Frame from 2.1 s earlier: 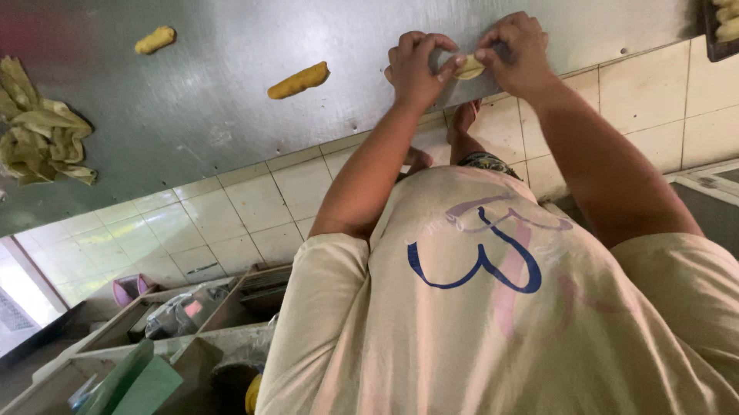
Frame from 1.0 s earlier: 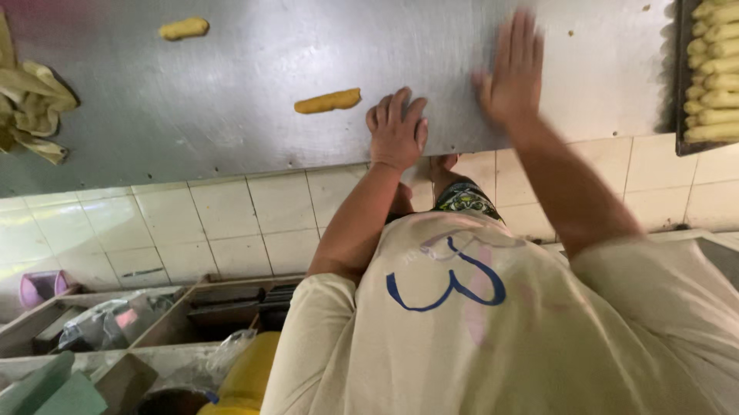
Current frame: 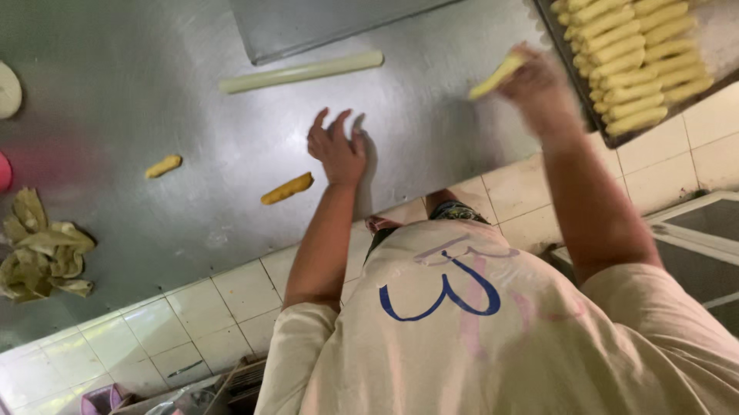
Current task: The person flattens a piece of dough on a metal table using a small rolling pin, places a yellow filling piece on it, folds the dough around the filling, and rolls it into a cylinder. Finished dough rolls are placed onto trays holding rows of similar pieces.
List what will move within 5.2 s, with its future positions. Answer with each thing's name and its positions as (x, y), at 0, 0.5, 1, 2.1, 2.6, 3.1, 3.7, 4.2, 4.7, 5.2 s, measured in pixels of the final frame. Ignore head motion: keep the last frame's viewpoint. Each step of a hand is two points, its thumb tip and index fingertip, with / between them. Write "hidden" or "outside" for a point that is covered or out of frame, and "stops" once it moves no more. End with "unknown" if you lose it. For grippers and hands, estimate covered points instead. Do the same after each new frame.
pale yellow dough piece: hidden hidden outside (425, 128) (430, 139) (419, 133) (419, 133) (432, 150) (436, 139) (438, 144)
white rolling pin: (301, 71) (307, 86) (349, 96) (412, 110) (450, 179) hidden hidden (251, 121) stops
small orange-yellow filling piece: hidden hidden hidden hidden hidden hidden (386, 133) (406, 129) (426, 126) hidden
left hand: (355, 135)/(349, 114) (303, 113)/(305, 90) (349, 117)/(350, 92) (391, 98)/(379, 93) (413, 192)/(408, 166) (307, 201)/(303, 189) (314, 184)/(313, 172) (387, 145)/(390, 128) (421, 131)/(412, 108) (431, 159)/(431, 133)

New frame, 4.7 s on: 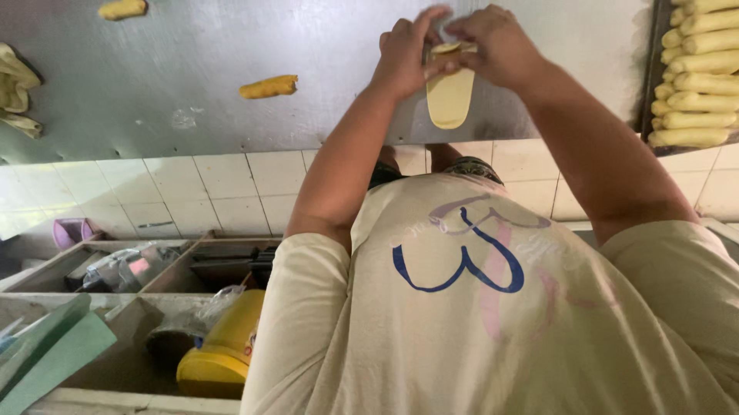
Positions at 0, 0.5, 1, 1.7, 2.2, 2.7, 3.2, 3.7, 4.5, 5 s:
pale yellow dough piece: (450, 84) (451, 91) (444, 90) (445, 88) (448, 102) (448, 95) (449, 107) (448, 126) (446, 34) (445, 89)
left hand: (442, 61)/(442, 28) (442, 99)/(453, 68) (435, 61)/(432, 54) (443, 92)/(447, 65) (439, 77)/(447, 69) (450, 81)/(446, 49) (443, 101)/(441, 87) (451, 120)/(446, 89) (398, 92)/(391, 67) (398, 94)/(393, 69)
right hand: (459, 55)/(455, 34) (482, 70)/(480, 47) (462, 70)/(466, 67) (468, 81)/(457, 64) (471, 77)/(474, 70) unknown

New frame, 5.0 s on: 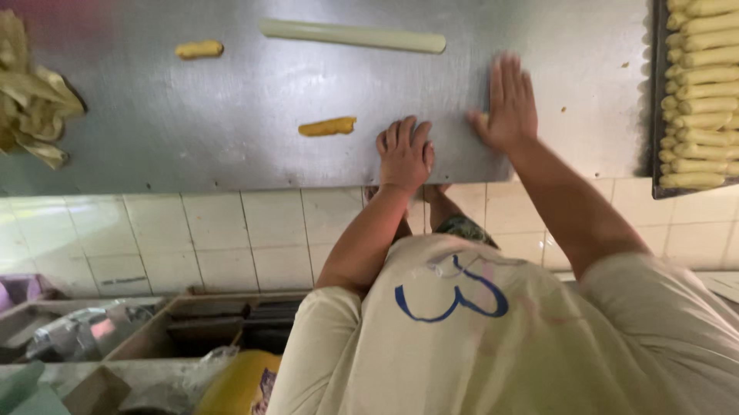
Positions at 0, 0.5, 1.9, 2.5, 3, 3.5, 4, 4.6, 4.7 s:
pale yellow dough piece: (483, 135) (472, 173) hidden hidden hidden hidden hidden hidden hidden
pale yellow dough piece: hidden hidden outside (482, 137) (471, 116) (482, 123) (485, 115) (485, 115) (484, 122)
white rolling pin: (352, 36) (352, 36) (377, 31) (472, 128) (471, 84) (492, 161) (425, 118) (344, 67) (344, 67)
small orange-yellow filling piece: hidden hidden hidden hidden hidden hidden hidden (447, 102) (493, 108)
left hand: (429, 146)/(426, 124) (418, 141)/(416, 121) (351, 64)/(350, 42) (465, 135)/(468, 107) (455, 68)/(436, 61) (446, 190)/(447, 160) (323, 162)/(327, 146) (343, 132)/(346, 119) (356, 134)/(360, 118)
right hand: (468, 110)/(500, 56) (470, 179)/(467, 157) outside (504, 140)/(515, 119) (503, 77)/(511, 89) (513, 156)/(515, 142) (412, 91)/(408, 78) (448, 108)/(446, 96) (497, 115)/(496, 105)

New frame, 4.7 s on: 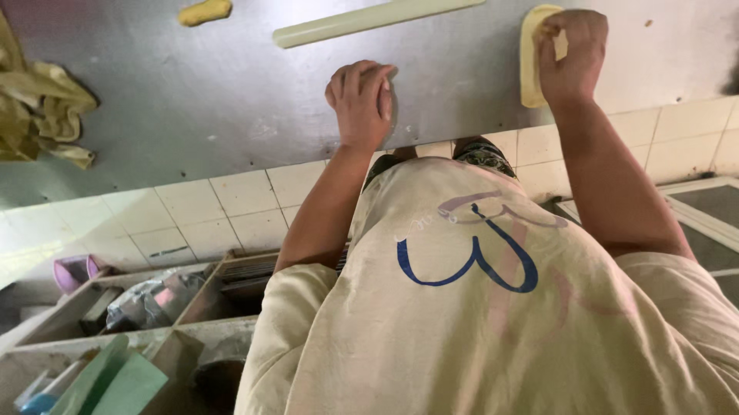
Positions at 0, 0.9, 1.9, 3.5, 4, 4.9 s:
pale yellow dough piece: (538, 55) (537, 65) (527, 72) (531, 75) (529, 85) (572, 88)
orange-yellow filling log: (368, 81) (353, 87) stops
small orange-yellow filling piece: (543, 32) (513, 47) hidden hidden hidden hidden
left hand: (386, 88)/(391, 70) (505, 35)/(505, 6) (493, 60)/(495, 39) (514, 67)/(509, 41) (498, 78)/(493, 69) (539, 94)/(545, 70)
right hand: (548, 40)/(547, 29) (530, 42)/(519, 12) (528, 62)/(527, 57) (514, 70)/(510, 39) (528, 74)/(532, 67) (561, 91)/(570, 71)

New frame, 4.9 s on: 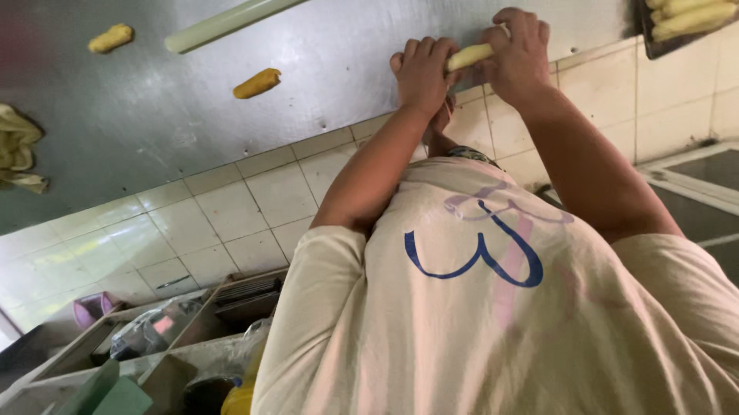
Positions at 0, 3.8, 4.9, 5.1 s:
white rolling pin: (240, 17) outside hidden hidden
left hand: (458, 72)/(456, 47) outside (282, 93)/(272, 84) (286, 89)/(278, 82)
right hand: (481, 67)/(482, 44) outside (327, 68)/(316, 47) (304, 90)/(292, 77)

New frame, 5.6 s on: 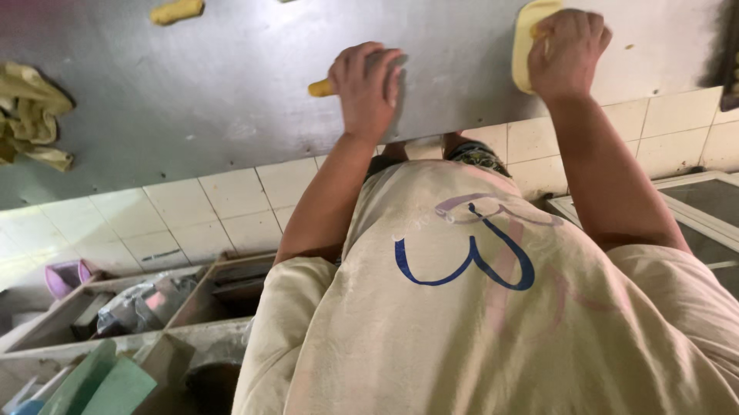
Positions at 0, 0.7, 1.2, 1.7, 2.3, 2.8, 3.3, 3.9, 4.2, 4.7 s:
pale yellow dough piece: (532, 46) (536, 53) (534, 57) (523, 57) (536, 52) (531, 65) (534, 61) (524, 80) (529, 80) (548, 90)
small orange-yellow filling piece: (538, 32) (519, 27) hidden hidden hidden hidden hidden hidden hidden hidden
left hand: (397, 70)/(399, 55) (509, 10)/(510, 1) (481, 74)/(500, 45) (496, 48)/(491, 27) (503, 64)/(512, 36) (500, 46)/(511, 35) (508, 52)/(510, 20) (492, 82)/(491, 72) (498, 86)/(491, 60) (496, 101)/(493, 65)
right hand: (542, 39)/(547, 18) (529, 14)/(524, 5) (537, 53)/(528, 44) (525, 52)/(525, 51) (531, 53)/(522, 42) (523, 50)/(524, 38) unknown

